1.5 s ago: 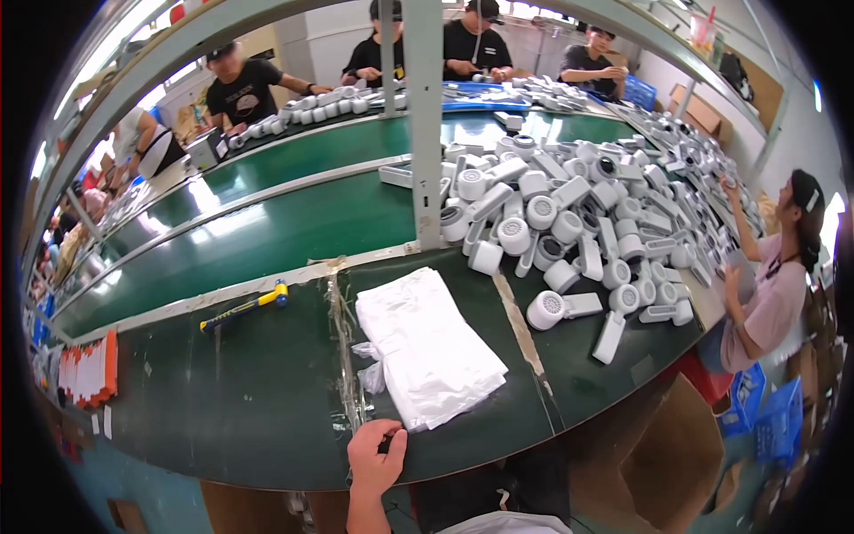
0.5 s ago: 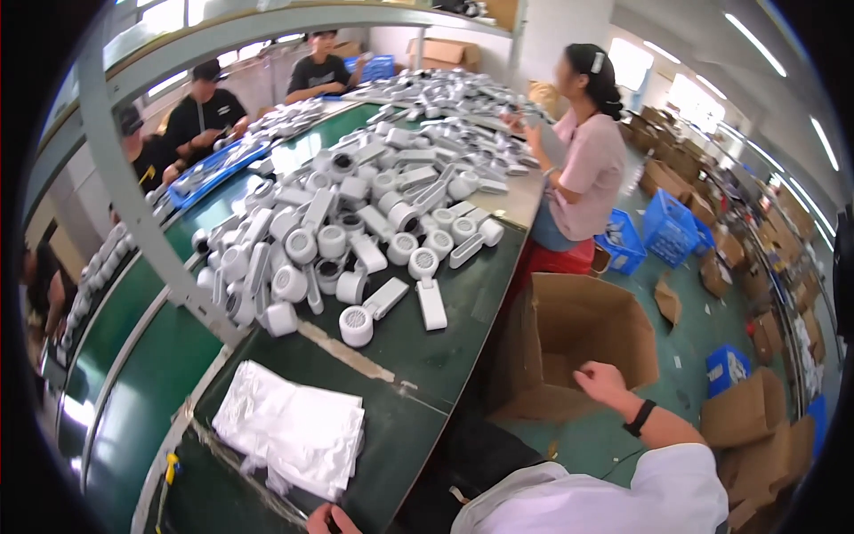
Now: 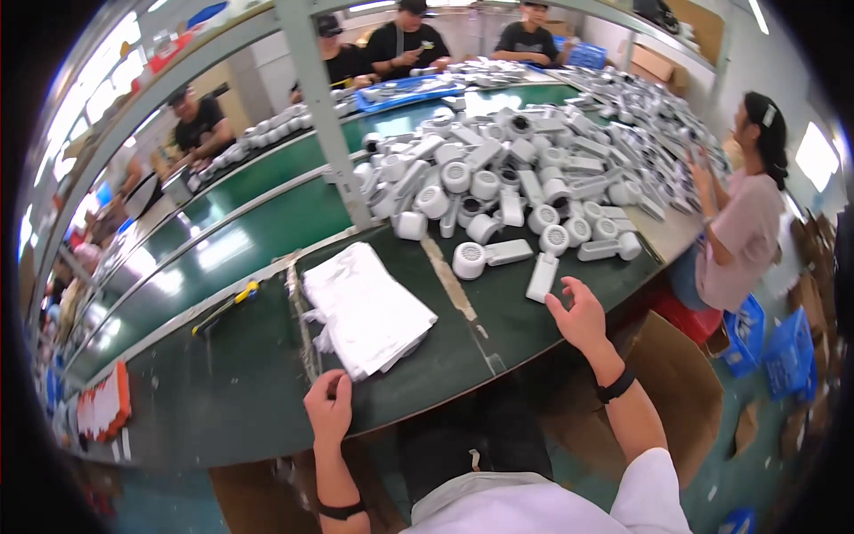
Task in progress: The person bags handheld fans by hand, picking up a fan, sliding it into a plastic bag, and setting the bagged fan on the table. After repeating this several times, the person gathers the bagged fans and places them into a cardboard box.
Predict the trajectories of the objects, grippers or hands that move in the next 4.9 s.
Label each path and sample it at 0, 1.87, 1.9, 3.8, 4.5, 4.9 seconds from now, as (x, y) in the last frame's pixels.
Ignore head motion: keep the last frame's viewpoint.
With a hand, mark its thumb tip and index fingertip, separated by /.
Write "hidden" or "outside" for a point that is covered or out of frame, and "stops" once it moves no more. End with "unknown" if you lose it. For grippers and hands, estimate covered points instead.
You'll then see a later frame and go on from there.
white handheld fan: (547, 262) (506, 296) (508, 297) (455, 369) (441, 346) (437, 310)
clear plastic bag: hidden (379, 312) (380, 313) (406, 317) (406, 317) (435, 304)
left hand: (347, 377)/(343, 373) (395, 324)/(396, 321) (399, 326)/(400, 322) (414, 319)/(421, 316) (414, 331)/(411, 319) (454, 359)/(456, 348)
right hand: (550, 298)/(566, 279) (483, 326)/(487, 306) (480, 327)/(484, 306) (481, 395)/(464, 332) (452, 367)/(445, 321) (446, 339)/(462, 293)

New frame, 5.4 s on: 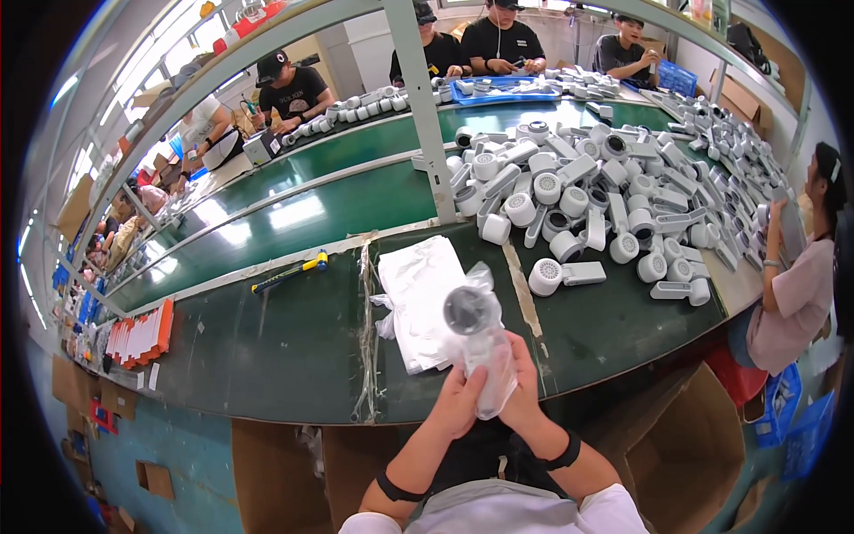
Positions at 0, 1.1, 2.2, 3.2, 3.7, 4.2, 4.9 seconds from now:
white handheld fan: (480, 334) (280, 356) stops
white handheld fan: (562, 275) (557, 280) (538, 323) (499, 391) (483, 368) (505, 332) (422, 340)
clear plastic bag: (480, 334) (280, 356) stops
clear plastic bag: hidden hidden (437, 303) (439, 303) (448, 313) (501, 325) (420, 343)
left hand: (476, 366)/(477, 346) (292, 375)/(267, 370) (444, 341)/(442, 332) (451, 323)/(450, 320) (454, 334)/(457, 330) (504, 395)/(505, 386) (419, 375)/(423, 356)
right hand: (495, 349)/(495, 333) (574, 303)/(580, 274) (528, 348)/(531, 339) (499, 412)/(500, 374) (493, 384)/(490, 345) (500, 356)/(523, 316) (463, 368)/(468, 357)

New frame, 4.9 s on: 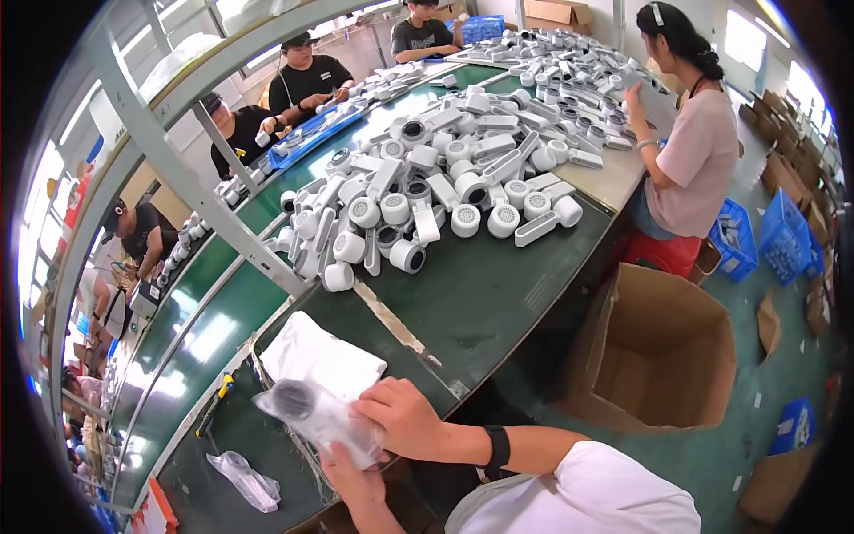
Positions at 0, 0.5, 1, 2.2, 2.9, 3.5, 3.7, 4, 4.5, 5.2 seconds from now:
white handheld fan: (318, 415) (262, 469) stops
white handheld fan: (551, 220) (554, 218) (557, 225) (439, 354) (389, 425) (378, 398) (368, 377) (364, 368) (324, 394) (321, 365)
clear plastic bag: (318, 418) (262, 469) stops
clear plastic bag: hidden hidden hidden (325, 374) (325, 387) (339, 383) (359, 375) (358, 366) (319, 390) (315, 359)
left hand: (338, 443)/(336, 423) (271, 485)/(255, 486) (267, 487)/(247, 493) (328, 397)/(326, 393) (330, 391)/(335, 389) (342, 399)/(342, 397) (376, 401)/(374, 398) (376, 424)/(369, 413) (335, 409)/(333, 386) (365, 397)/(336, 380)
right hand: (363, 421)/(359, 410) (523, 237)/(539, 219) (546, 238)/(556, 228) (441, 399)/(428, 361) (412, 436)/(392, 380) (395, 411)/(383, 371) (384, 399)/(390, 349) (375, 385)/(378, 341) (367, 383)/(366, 375) (364, 384)/(353, 379)

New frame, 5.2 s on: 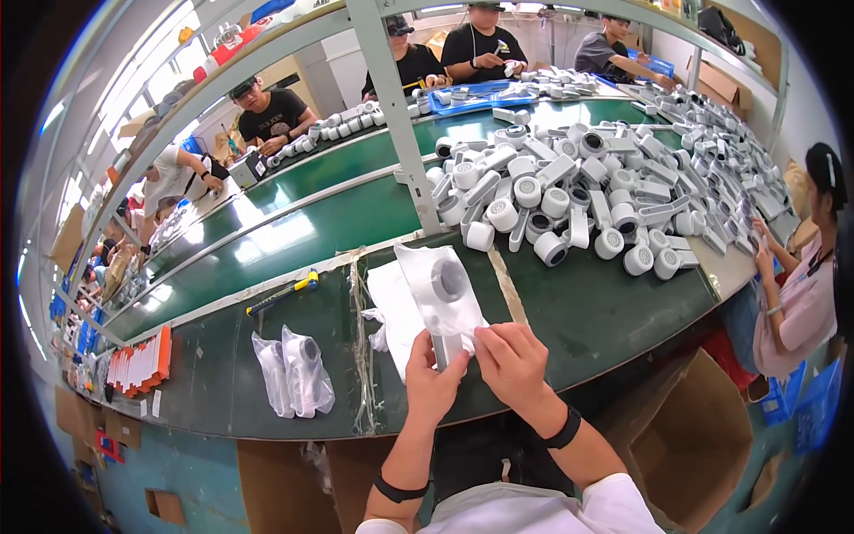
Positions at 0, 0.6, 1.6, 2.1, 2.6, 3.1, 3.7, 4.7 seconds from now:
white handheld fan: (444, 304) (465, 298) (446, 294) (466, 294) (459, 304) (407, 337) (238, 390) (261, 357)
clear plastic bag: (442, 296) (469, 288) (447, 293) (469, 297) (460, 314) (405, 338) (240, 390) (261, 357)
left hand: (465, 353)/(443, 325) (465, 350)/(438, 321) (431, 322)/(450, 318) (447, 333)/(448, 315) (435, 369)/(428, 348) (418, 367)/(422, 349) (247, 403)/(235, 401) (288, 386)/(270, 371)
right hand: (480, 340)/(479, 331) (485, 317)/(482, 303) (500, 341)/(498, 328) (473, 350)/(487, 310) (493, 335)/(485, 320) (451, 372)/(448, 352) (447, 415)/(448, 407) (684, 273)/(691, 252)

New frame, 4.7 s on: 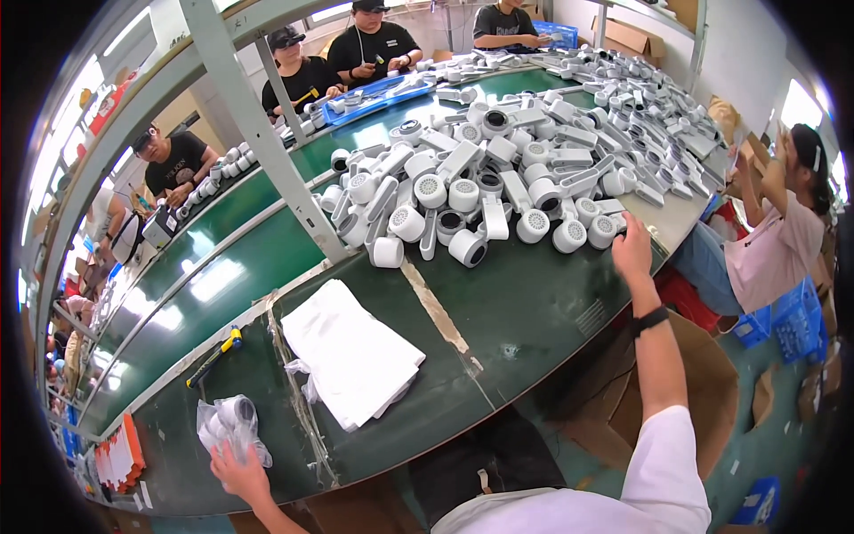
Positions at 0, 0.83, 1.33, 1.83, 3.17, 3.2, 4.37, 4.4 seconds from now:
white handheld fan: (213, 430) (214, 451) stops
white handheld fan: (612, 228) (590, 302) (428, 421) (455, 410) (437, 406) (437, 404) (368, 390) (360, 391)
clear plastic bag: (213, 430) (215, 451) stops
clear plastic bag: hidden (348, 349) (343, 354) (348, 352) (363, 361) (363, 360) (377, 370) (370, 370)
left hand: (248, 452)/(226, 442) (366, 382)/(361, 379) (368, 381)/(359, 375) (375, 390)/(367, 377) (394, 382)/(398, 377) (394, 384)/(397, 377) (377, 400)/(379, 381) (371, 400)/(376, 383)
right hand: (621, 236)/(624, 213) (578, 308)/(580, 299) (441, 431)/(428, 400) (452, 432)/(443, 405) (450, 415)/(435, 360) (446, 413)/(431, 368) (417, 380)/(409, 369) (417, 383)/(410, 374)

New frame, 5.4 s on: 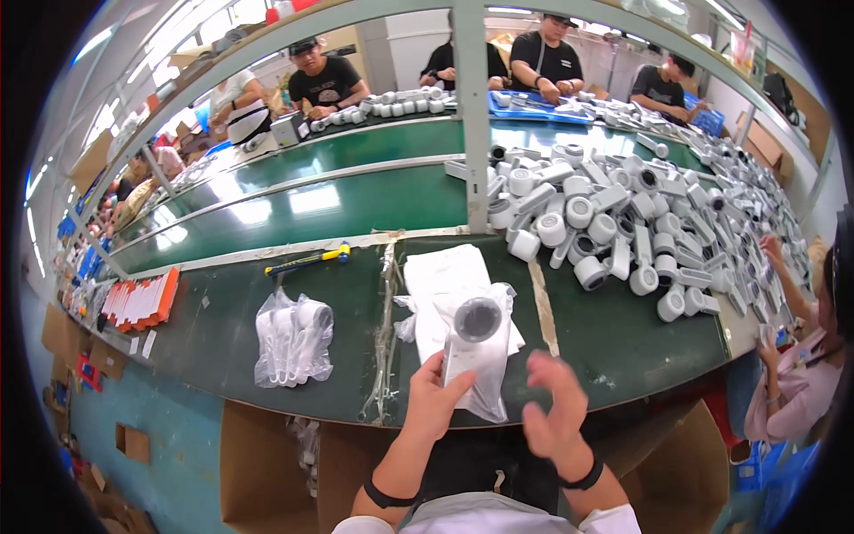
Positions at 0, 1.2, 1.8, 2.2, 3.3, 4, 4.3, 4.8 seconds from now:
white handheld fan: (471, 346) (311, 352) (332, 351) (335, 324) stops
white handheld fan: (701, 303) (689, 296) (719, 306) (740, 323) (587, 383) (564, 397) (574, 384) (575, 379)
clear plastic bag: (478, 350) (313, 353) (335, 352) (340, 324) stops
left hand: (474, 373)/(467, 350) (308, 382)/(288, 368) (343, 401)/(315, 379) (338, 369)/(318, 359) (312, 364)/(308, 358) (300, 370)/(299, 363) (298, 372)/(294, 358) (465, 360)/(461, 353)
right hand: (523, 396)/(536, 356) (701, 310)/(712, 296) (715, 323)/(720, 306) (726, 335)/(727, 327) (590, 393)/(585, 374) (563, 407)/(556, 401) (567, 406)/(563, 391) (559, 398)/(559, 378)

